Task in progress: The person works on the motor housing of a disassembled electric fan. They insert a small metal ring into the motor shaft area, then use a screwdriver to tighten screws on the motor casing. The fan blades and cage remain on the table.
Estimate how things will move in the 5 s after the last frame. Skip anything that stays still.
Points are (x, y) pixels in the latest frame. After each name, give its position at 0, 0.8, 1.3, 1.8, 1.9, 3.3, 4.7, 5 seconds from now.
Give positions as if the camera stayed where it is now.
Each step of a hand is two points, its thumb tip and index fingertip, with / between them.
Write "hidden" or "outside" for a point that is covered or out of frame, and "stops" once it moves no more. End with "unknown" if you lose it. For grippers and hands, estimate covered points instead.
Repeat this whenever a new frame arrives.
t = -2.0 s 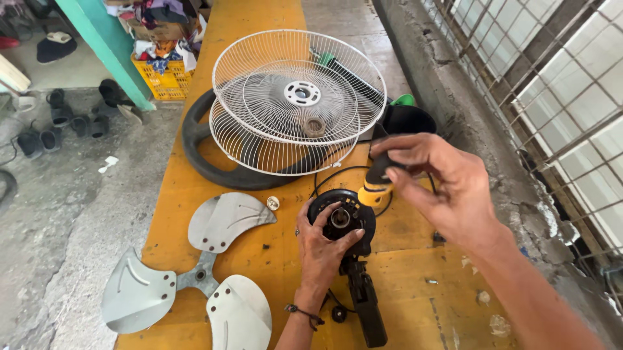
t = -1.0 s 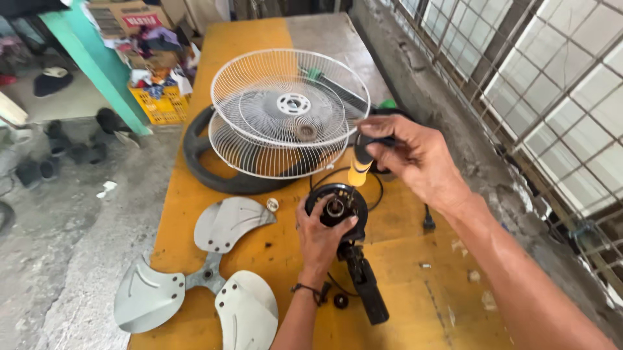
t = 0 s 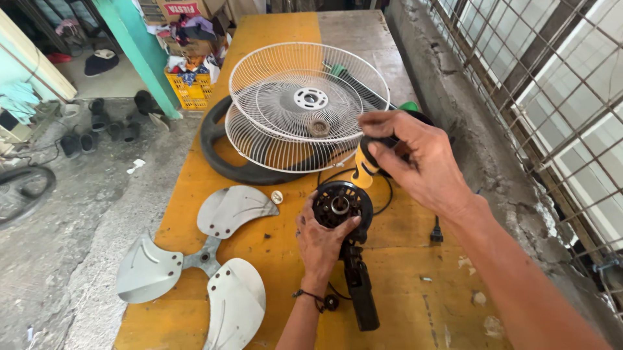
yellow and black screwdriver: (364, 171) (376, 167) (366, 167) (373, 168) (370, 167) (374, 178) (368, 174) (362, 164)
left hand: (358, 221)/(313, 194) (357, 216)/(317, 204) (357, 217)/(321, 204) (358, 218)/(311, 197) (358, 215)/(313, 196) (356, 215)/(312, 196) (352, 216)/(312, 201) (350, 217)/(312, 201)
right hand: (370, 151)/(371, 136) (378, 143)/(389, 128) (373, 151)/(377, 133) (373, 153)/(386, 133) (375, 157)/(384, 135) (374, 168)/(388, 153) (349, 154)/(359, 173) (349, 176)/(359, 180)

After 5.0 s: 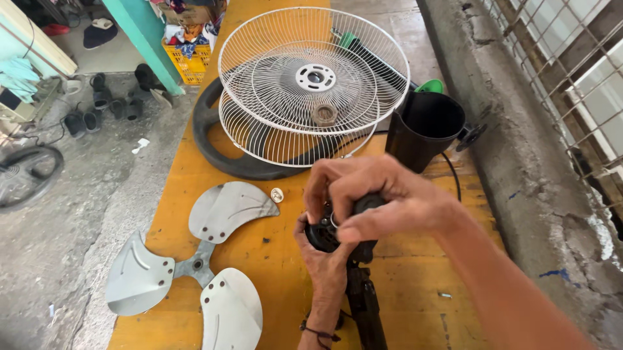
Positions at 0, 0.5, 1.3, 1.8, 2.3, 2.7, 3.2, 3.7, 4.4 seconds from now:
yellow and black screwdriver: (368, 206) (375, 188) (408, 198) (344, 212) (340, 210) (340, 208) (322, 197) (317, 208) (324, 205)
left hand: (356, 234)/(311, 212) (361, 228)/(314, 205) (357, 232)/(311, 209) (362, 231)/(315, 207) (362, 231)/(316, 207) (361, 231)/(321, 208) (359, 232)/(330, 216) stops
right hand: (348, 228)/(363, 225) (348, 184)/(361, 204) (464, 143)/(447, 176) (362, 167)/(362, 191) (354, 162)/(357, 187) (346, 158)/(346, 179) (312, 167)/(326, 152) (304, 185)/(310, 157) (313, 176)/(329, 159)

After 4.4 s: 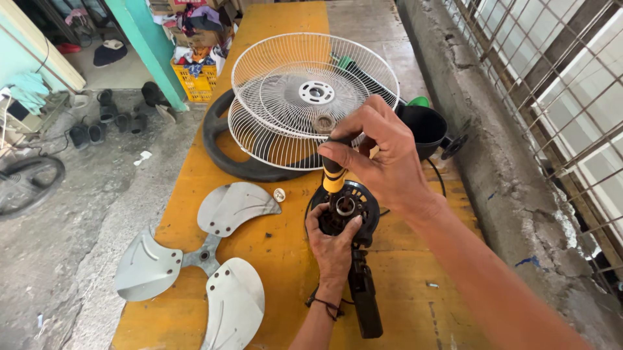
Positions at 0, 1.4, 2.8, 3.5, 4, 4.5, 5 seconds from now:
yellow and black screwdriver: (334, 176) (326, 180) (338, 183) (330, 179) (324, 182) (322, 188) (325, 182)
left hand: (358, 220)/(330, 207) (359, 219)/(314, 199) (359, 219)/(331, 207) (358, 220)/(314, 201) stops
right hand: (326, 153)/(338, 139) (321, 164)/(334, 146) (318, 162)/(330, 141) (320, 155)/(331, 140) (317, 169)/(328, 151) (310, 170)/(329, 153) (320, 164)/(324, 151)

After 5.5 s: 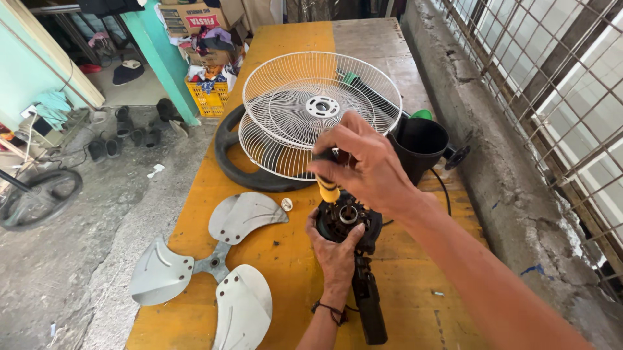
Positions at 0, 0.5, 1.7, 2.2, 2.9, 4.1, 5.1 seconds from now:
yellow and black screwdriver: (328, 187) (329, 188) (325, 188) (324, 190) (321, 183) (338, 179) (326, 168)
fan motor assembly with black bracket: (349, 222) (349, 220) (348, 220) (349, 219) (349, 218) (349, 225) (372, 205)
right hand: (317, 168)/(323, 150) (318, 169)/(327, 152) (319, 172)/(327, 156) (310, 179)/(305, 163) (283, 173)/(293, 176) (311, 158)/(329, 182) (301, 168)/(315, 181)

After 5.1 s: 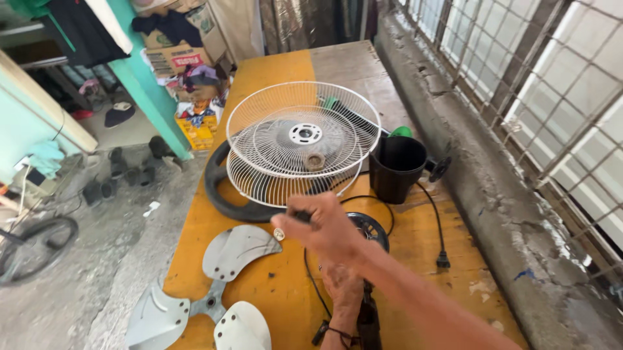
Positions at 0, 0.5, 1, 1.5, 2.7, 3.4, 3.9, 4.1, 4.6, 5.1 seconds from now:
yellow and black screwdriver: (304, 217) (337, 216) (328, 222) (379, 204) (433, 316) stops
fan motor assembly with black bracket: (362, 239) (348, 251) (339, 261) (344, 252) (341, 254) (331, 264) (356, 253) (352, 257) (346, 274) (347, 272)
black plastic motor cover: (397, 167) (397, 167) (397, 167) (397, 167) (397, 167) (397, 167) (397, 167) (397, 167) (396, 162) (414, 229)
left hand: (364, 253)/(322, 236) (360, 256)/(319, 237) (357, 256)/(316, 241) (357, 257)/(318, 240) (368, 261)/(318, 225) (317, 262)/(307, 248) (327, 242)/(341, 235) (322, 247)/(337, 237) (316, 265)/(333, 254) (320, 265)/(340, 257)
right hand: (281, 218)/(296, 228) (324, 178)/(330, 201) (311, 187)/(321, 216) (382, 158)/(376, 177) (361, 287)/(360, 303) (349, 324)/(344, 313) (366, 315)/(377, 285) (364, 319)/(368, 283) (405, 191)/(419, 159) (416, 206)/(422, 177)

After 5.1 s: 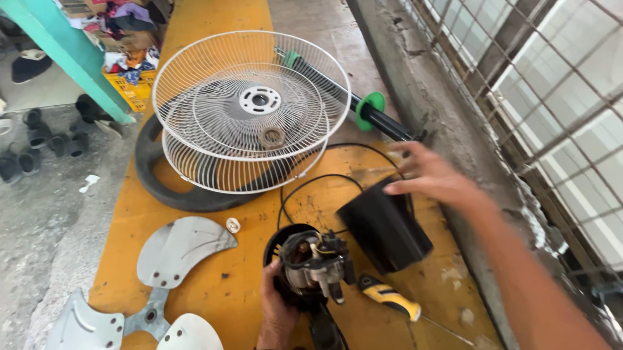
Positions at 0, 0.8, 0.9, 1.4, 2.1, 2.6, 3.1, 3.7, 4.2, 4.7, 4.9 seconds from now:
fan motor assembly with black bracket: (308, 266) (311, 268) (312, 266) (306, 270) (292, 288) (293, 285) (291, 286) (291, 264) (284, 262) (273, 264) (274, 263)
black plastic motor cover: (385, 227) (380, 242) (390, 248) (378, 326) (295, 336) (306, 342) (295, 341) outside outside outside outside
left hand: (275, 261)/(299, 249) (275, 261)/(298, 246) (273, 260)/(297, 246) (268, 260)/(298, 244) (264, 271)/(290, 251) (265, 269)/(295, 249) (265, 271)/(290, 252) (260, 279)/(293, 250) (240, 259)/(280, 229) (251, 266)/(282, 247) (246, 264)/(275, 247)
right hand: (388, 195)/(395, 155) (392, 261)/(425, 224) (410, 257)/(439, 221) (423, 324)/(444, 249) (351, 306)/(369, 232) (347, 296)/(348, 226) (339, 308)/(345, 220) outside/(394, 300) (377, 347)/(385, 334) outside/(389, 336) outside/(386, 324)

